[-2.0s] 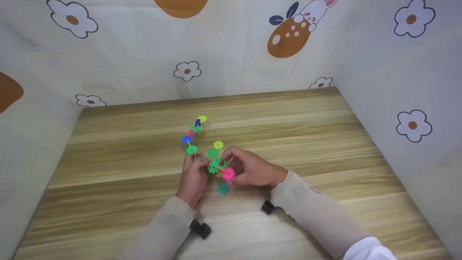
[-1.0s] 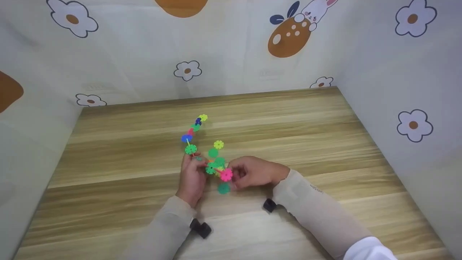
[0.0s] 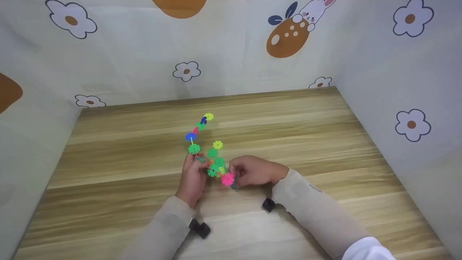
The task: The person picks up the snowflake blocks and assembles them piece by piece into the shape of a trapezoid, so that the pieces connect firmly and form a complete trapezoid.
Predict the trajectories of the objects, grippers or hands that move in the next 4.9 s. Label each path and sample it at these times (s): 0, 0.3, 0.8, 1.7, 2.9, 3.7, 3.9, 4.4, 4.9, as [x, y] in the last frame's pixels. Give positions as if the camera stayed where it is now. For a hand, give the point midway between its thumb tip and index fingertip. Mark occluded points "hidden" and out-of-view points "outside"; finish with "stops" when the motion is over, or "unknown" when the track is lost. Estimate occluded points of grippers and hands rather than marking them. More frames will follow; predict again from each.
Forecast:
teal snowflake block: [235, 184] [230, 167] [228, 166] [229, 168] [224, 161] [223, 161] [223, 160] [223, 162] [227, 161]
right hand: [233, 183] [229, 167] [226, 166] [225, 165] [220, 173] stops

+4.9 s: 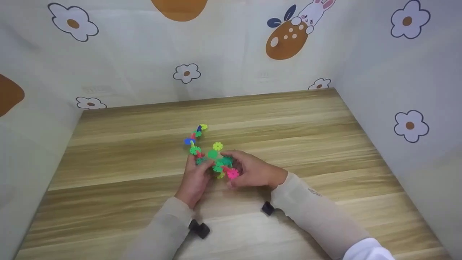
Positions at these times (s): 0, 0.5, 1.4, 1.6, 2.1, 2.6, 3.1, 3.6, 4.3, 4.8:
multicolored snowflake block chain: [201, 160] [217, 155] [250, 136] [250, 137] [251, 140] [249, 146] stops
teal snowflake block: [227, 162] [244, 159] [243, 161] [242, 161] [241, 163] [240, 167] [239, 169] stops
yellow snowflake block: [220, 175] [220, 174] [221, 173] [221, 173] [221, 175] [229, 165] [230, 164] [233, 166] stops
left hand: [205, 158] [214, 158] [216, 175] [216, 175] [216, 179] [221, 166] [223, 166] [226, 169] stops
right hand: [221, 171] [232, 164] [242, 156] [241, 156] [239, 157] [239, 159] [236, 162] [236, 163] [236, 164] [241, 154]

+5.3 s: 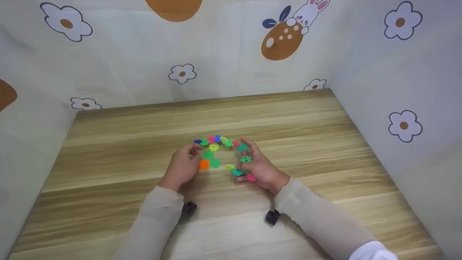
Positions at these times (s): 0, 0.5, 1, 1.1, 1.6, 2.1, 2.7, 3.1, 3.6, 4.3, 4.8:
multicolored snowflake block chain: [243, 147] [243, 147] [244, 146] [243, 146] [244, 146] [242, 146] [242, 146] [240, 147] [246, 143] [251, 141] [250, 141]
teal snowflake block: [237, 172] [236, 171] [237, 169] [237, 169] [237, 169] [236, 170] [237, 172] [237, 172] [239, 165] [242, 161] [242, 163]
yellow snowflake block: [230, 167] [230, 166] [230, 164] [230, 164] [230, 164] [229, 165] [230, 166] [231, 166] [233, 159] stops
orange snowflake block: [204, 165] [205, 166] [209, 173] [208, 173] [209, 173] [219, 161] [222, 163] [223, 164] [225, 155] [229, 152] [229, 152]
yellow snowflake block: [214, 147] [214, 147] [214, 147] [214, 147] [214, 147] [214, 147] [214, 147] [214, 147] [214, 147] [225, 162] [221, 171]
left hand: [200, 155] [202, 166] [202, 174] [202, 174] [205, 176] [214, 161] [217, 164] [218, 164] [211, 157] [216, 162] [218, 174]
right hand: [236, 154] [236, 154] [237, 153] [237, 153] [237, 153] [235, 153] [235, 154] [233, 154] [238, 149] [243, 144] [242, 145]

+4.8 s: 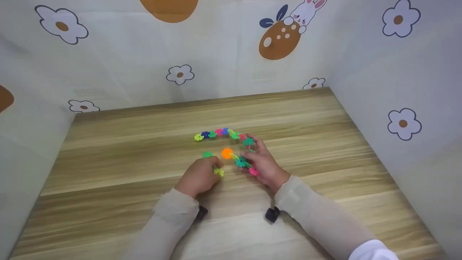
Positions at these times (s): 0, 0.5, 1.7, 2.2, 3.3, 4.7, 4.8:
yellow snowflake block: [219, 172] [217, 171] [215, 157] stops
green snowflake block: [212, 166] [212, 166] [212, 166] [212, 166] [215, 175] [209, 156] [209, 155]
left hand: [217, 175] [213, 172] [211, 158] [211, 157] [209, 174] [205, 155] [204, 155]

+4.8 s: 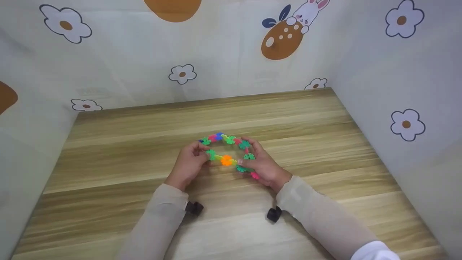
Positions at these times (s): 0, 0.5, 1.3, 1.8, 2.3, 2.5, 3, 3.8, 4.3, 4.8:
green snowflake block: hidden hidden hidden hidden hidden hidden [208, 165] [203, 162] [203, 148] [203, 150]
left hand: [206, 155] [207, 153] [207, 153] [208, 153] [208, 154] [207, 152] [204, 158] [200, 160] [196, 149] [198, 149]

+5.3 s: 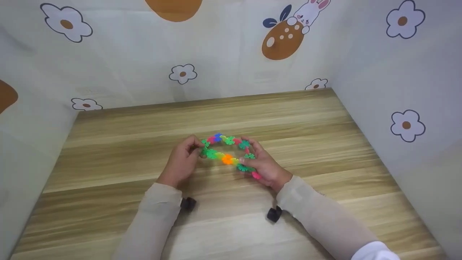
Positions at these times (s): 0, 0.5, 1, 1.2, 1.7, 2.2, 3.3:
multicolored snowflake block chain: [244, 144] [243, 147] [243, 146] [242, 147] [250, 144] [255, 143] [266, 145]
teal snowflake block: [243, 168] [245, 170] [245, 169] [245, 171] [252, 166] [264, 162] hidden
yellow snowflake block: [235, 162] [237, 164] [237, 164] [237, 165] [244, 163] [256, 162] hidden
orange snowflake block: [227, 159] [230, 161] [229, 161] [229, 162] [236, 163] [248, 163] hidden
yellow snowflake block: [219, 156] [222, 158] [221, 158] [222, 158] [228, 163] [240, 165] hidden
green snowflake block: [212, 154] [214, 155] [213, 156] [214, 155] [221, 163] [232, 166] hidden
green snowflake block: [204, 152] [206, 154] [205, 155] [207, 153] [212, 163] [225, 167] [237, 171]
left hand: [199, 151] [202, 154] [202, 154] [203, 154] [203, 155] [199, 159] [223, 175]
right hand: [237, 151] [237, 152] [236, 153] [236, 153] [244, 149] [255, 141] [238, 171]

